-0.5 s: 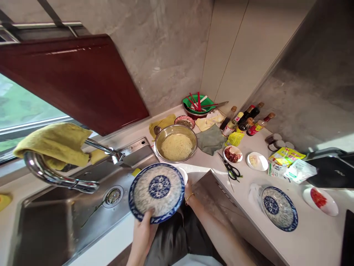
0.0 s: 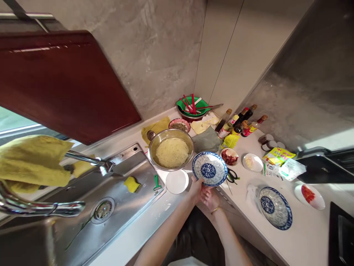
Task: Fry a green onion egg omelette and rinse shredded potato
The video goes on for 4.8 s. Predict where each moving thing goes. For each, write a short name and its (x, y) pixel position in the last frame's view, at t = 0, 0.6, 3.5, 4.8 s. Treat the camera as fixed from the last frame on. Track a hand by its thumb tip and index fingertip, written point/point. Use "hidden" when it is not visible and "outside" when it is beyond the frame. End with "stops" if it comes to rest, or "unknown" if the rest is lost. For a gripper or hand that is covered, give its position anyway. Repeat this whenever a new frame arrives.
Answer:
blue and white patterned plate: (209, 169) (206, 162) (202, 161) (202, 161)
left hand: (206, 180)/(199, 174) (203, 167)/(198, 165) (168, 147)/(165, 143) (167, 146)/(166, 144)

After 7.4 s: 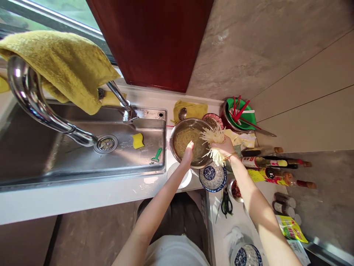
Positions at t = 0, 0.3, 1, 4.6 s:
shredded potato: (215, 145) (213, 145) (219, 169) (205, 137)
left hand: (192, 143)/(193, 140) (192, 144)/(192, 142) (195, 146)/(195, 141) (188, 135)/(194, 135)
right hand: (210, 144)/(211, 137) (207, 144)/(209, 137) (216, 173)/(216, 167) (202, 134)/(206, 130)

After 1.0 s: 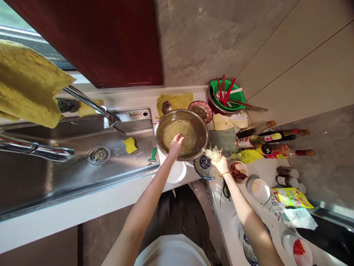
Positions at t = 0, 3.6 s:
shredded potato: (213, 157) (191, 127)
left hand: (183, 138)/(183, 133) (172, 128)/(179, 127)
right hand: (211, 160)/(211, 155) (186, 124)/(190, 119)

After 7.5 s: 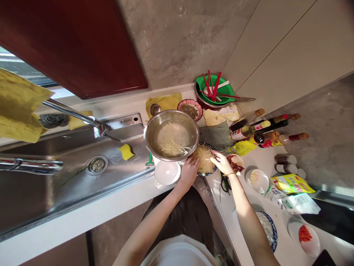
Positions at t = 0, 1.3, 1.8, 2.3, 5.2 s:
right hand: (211, 158)/(210, 151) (178, 134)/(177, 131) (168, 156)/(169, 140) (169, 143)/(167, 141) (200, 157)/(200, 154)

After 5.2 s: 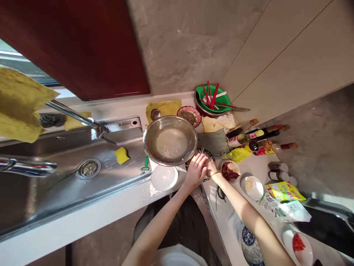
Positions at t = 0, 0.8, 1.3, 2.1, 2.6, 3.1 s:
left hand: (206, 169)/(207, 157) (205, 168)/(202, 155) (206, 178)/(201, 158) (207, 174)/(203, 157) (206, 169)/(207, 157) (208, 153)/(206, 151)
right hand: (198, 163)/(198, 159) (199, 168)/(202, 153) (198, 169)/(206, 154) (215, 154)/(211, 151) (208, 162)/(201, 160) (218, 158)/(214, 152)

